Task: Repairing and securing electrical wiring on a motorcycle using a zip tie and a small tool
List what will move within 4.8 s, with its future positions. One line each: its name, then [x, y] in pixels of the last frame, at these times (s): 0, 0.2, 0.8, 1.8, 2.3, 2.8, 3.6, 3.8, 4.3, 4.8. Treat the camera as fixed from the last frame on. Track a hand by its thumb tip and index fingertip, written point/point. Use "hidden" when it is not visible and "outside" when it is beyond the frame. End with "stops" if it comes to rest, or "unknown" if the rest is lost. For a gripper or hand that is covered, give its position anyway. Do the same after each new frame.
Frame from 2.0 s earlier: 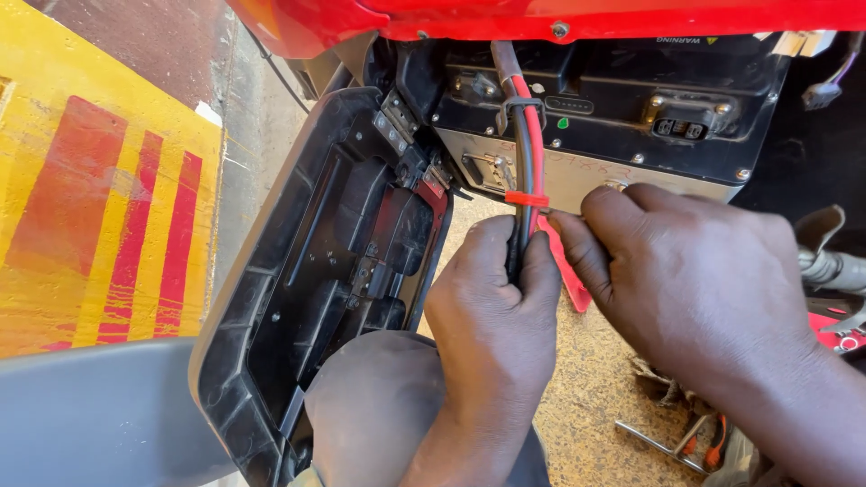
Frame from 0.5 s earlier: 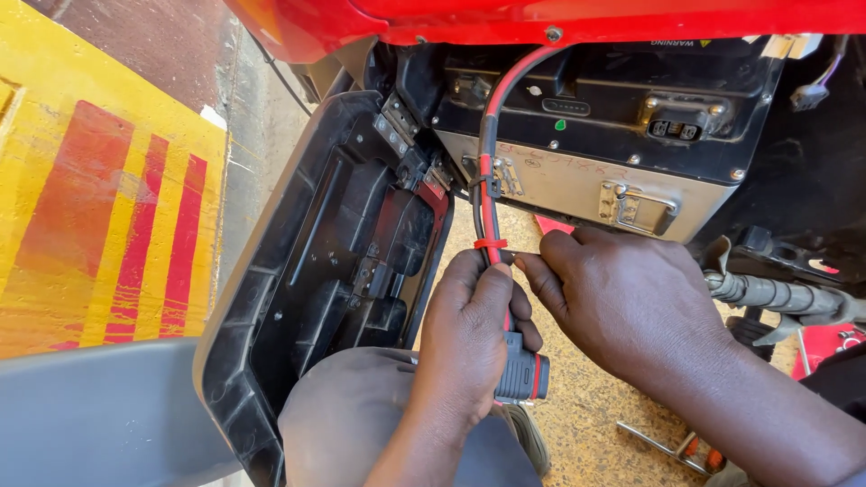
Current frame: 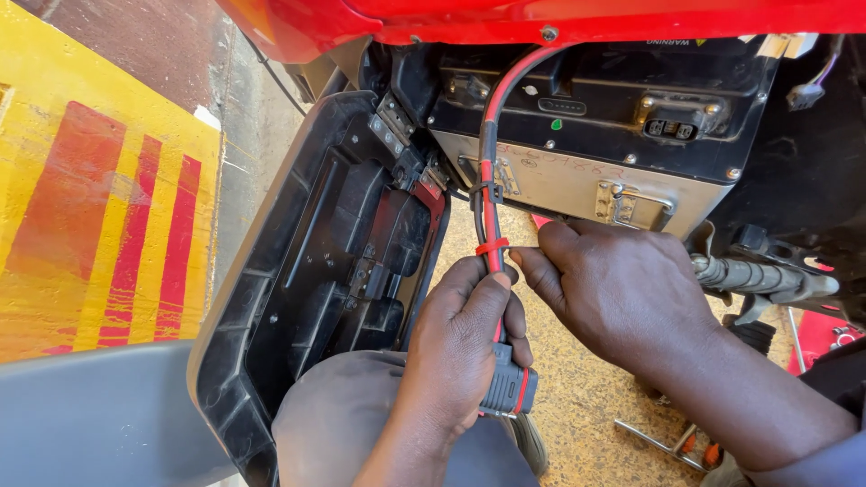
red and black battery cable with grey plug: [492, 249] [496, 247] [479, 235] [514, 227] [484, 229] [474, 243] [491, 250] [493, 248] [464, 244] [480, 251]
pointed knife with grey wrapped handle: [513, 249] [515, 238] [526, 233] [533, 225] [547, 224] [525, 249] [517, 255] [516, 243] [521, 251] [506, 267]
left hand: [502, 278]/[516, 293] [505, 278]/[514, 308] [504, 265]/[509, 245] [519, 275]/[506, 250] [505, 269]/[497, 255] [479, 266]/[496, 273] [501, 279]/[493, 290] [504, 279]/[496, 283] [470, 268]/[480, 263] [477, 274]/[496, 284]
right hand: [522, 256]/[562, 257] [526, 242]/[563, 250] [548, 241]/[597, 260] [543, 232]/[586, 246] [559, 231]/[609, 255] [534, 254]/[573, 268] [520, 261]/[560, 269] [521, 248]/[555, 254] [530, 256]/[558, 251] [510, 273]/[555, 285]

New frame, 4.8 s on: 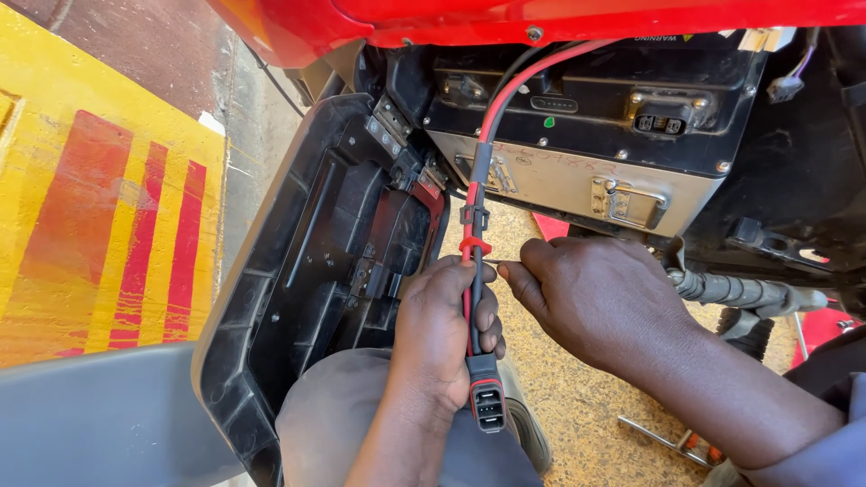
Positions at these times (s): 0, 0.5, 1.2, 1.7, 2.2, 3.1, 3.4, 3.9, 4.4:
red and black battery cable with grey plug: [475, 248] [478, 250] [476, 234] [483, 236] [488, 229] [520, 198] [522, 196] [512, 205] [476, 221]
pointed knife with grey wrapped handle: [502, 262] [503, 258] [519, 233] [507, 242] [513, 220] [543, 205] [544, 199] [539, 210] [515, 235]
left hand: [473, 270]/[492, 280] [476, 273]/[497, 285] [500, 266]/[497, 270] [475, 253]/[506, 253] [477, 253]/[512, 264] [526, 232]/[524, 225] [523, 240]/[524, 229] [509, 248]/[513, 248] [483, 252]/[498, 245]
right hand: [506, 269]/[551, 280] [507, 265]/[553, 278] [529, 243]/[574, 259] [516, 250]/[554, 251] [524, 225]/[558, 232] [557, 207]/[608, 234] [550, 207]/[608, 216] [554, 213]/[614, 236] [529, 240]/[565, 246]

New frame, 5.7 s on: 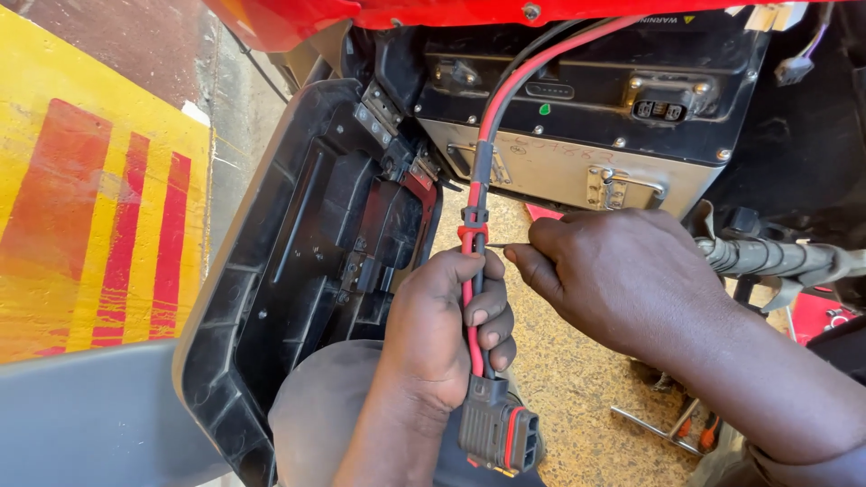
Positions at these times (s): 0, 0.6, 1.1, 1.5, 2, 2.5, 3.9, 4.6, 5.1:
red and black battery cable with grey plug: [472, 237] [486, 244] [484, 218] [518, 197] [510, 200] [515, 199] [499, 204] [524, 255] [495, 246]
pointed knife with grey wrapped handle: [502, 245] [515, 222] [526, 213] [543, 202] [537, 203] [536, 208] hidden hidden hidden
left hand: [476, 264]/[495, 271] [492, 269]/[517, 275] [507, 248]/[503, 260] [528, 232]/[521, 216] [514, 243]/[507, 230] [510, 263]/[508, 239] [454, 295]/[494, 289] [449, 352]/[478, 339] [449, 342]/[473, 341]
right hand: [510, 251]/[563, 261] [528, 228]/[569, 245] [548, 220]/[614, 258] [551, 202]/[603, 232] [557, 213]/[612, 243] [541, 217]/[590, 237] [467, 349]/[463, 323] [457, 335]/[467, 334] [444, 353]/[464, 295]

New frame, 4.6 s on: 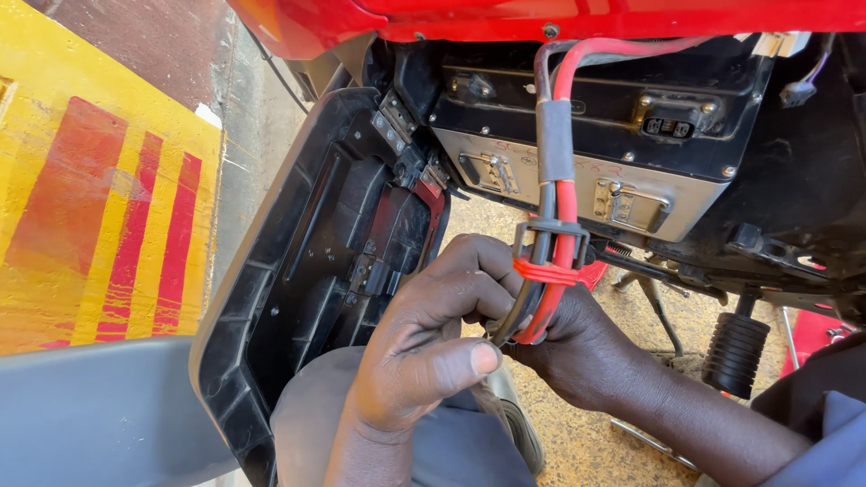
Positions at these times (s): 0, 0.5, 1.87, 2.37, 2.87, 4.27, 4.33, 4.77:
red and black battery cable with grey plug: [551, 257] [521, 249] [388, 157] [403, 168] [444, 170] [459, 178] stops
pointed knife with grey wrapped handle: hidden hidden hidden [514, 246] [491, 296] [494, 302] stops
left hand: [490, 344]/[510, 335] [488, 334]/[504, 337] [364, 248]/[378, 224] [378, 261]/[392, 228] [415, 254]/[436, 240] [434, 257]/[465, 255] [433, 257]/[464, 257] [441, 259]/[463, 260]
right hand: [477, 336]/[487, 335] [463, 353]/[484, 297] unknown

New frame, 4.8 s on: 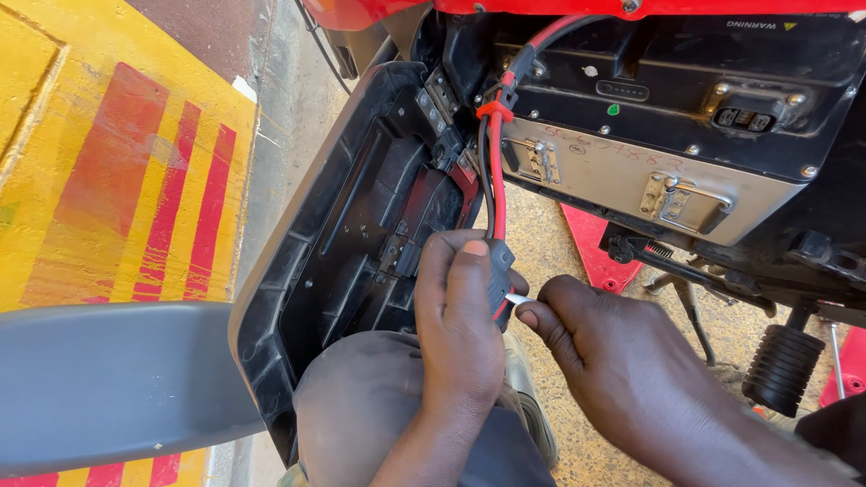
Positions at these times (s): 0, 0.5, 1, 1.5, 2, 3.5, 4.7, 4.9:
left hand: [471, 248]/[494, 251] [462, 238]/[484, 243] [455, 238]/[484, 237] [458, 245]/[487, 245] [471, 250]/[493, 254] [443, 226]/[483, 232] [434, 224]/[481, 207] [443, 226]/[489, 209]
right hand: [526, 312]/[564, 336] [525, 306]/[554, 333] [525, 309]/[560, 331] [528, 308]/[550, 327] [526, 312]/[572, 335] [523, 307]/[525, 297] [520, 312]/[575, 337] [519, 312]/[572, 336]

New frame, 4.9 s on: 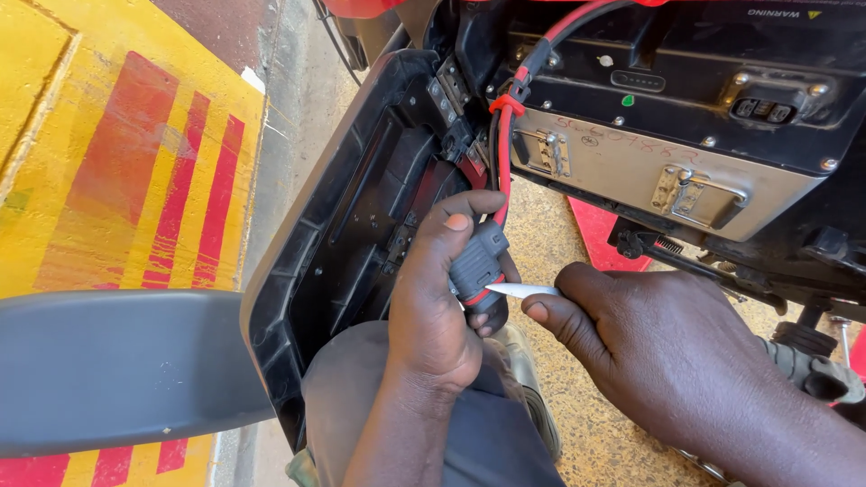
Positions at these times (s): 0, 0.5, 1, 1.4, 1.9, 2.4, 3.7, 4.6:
red and black battery cable with grey plug: [502, 154] [509, 160] [496, 157] [502, 164] [508, 163] [504, 163] [517, 169] [502, 161]
pointed knife with grey wrapped handle: [522, 289] [523, 297] [521, 290] [530, 298] [528, 298] [526, 288] [544, 300] [529, 291]
left hand: [457, 218]/[503, 202] [469, 230]/[517, 222] [449, 233]/[501, 215] [480, 239]/[519, 227] [472, 233]/[515, 226] [452, 226]/[505, 217] [499, 243]/[531, 239] [441, 223]/[503, 215]
right hand: [530, 306]/[583, 331] [530, 312]/[581, 327] [526, 310]/[565, 323] [532, 311]/[604, 331] [528, 310]/[602, 337] [528, 304]/[584, 325] [544, 313]/[618, 333] [535, 308]/[588, 327]

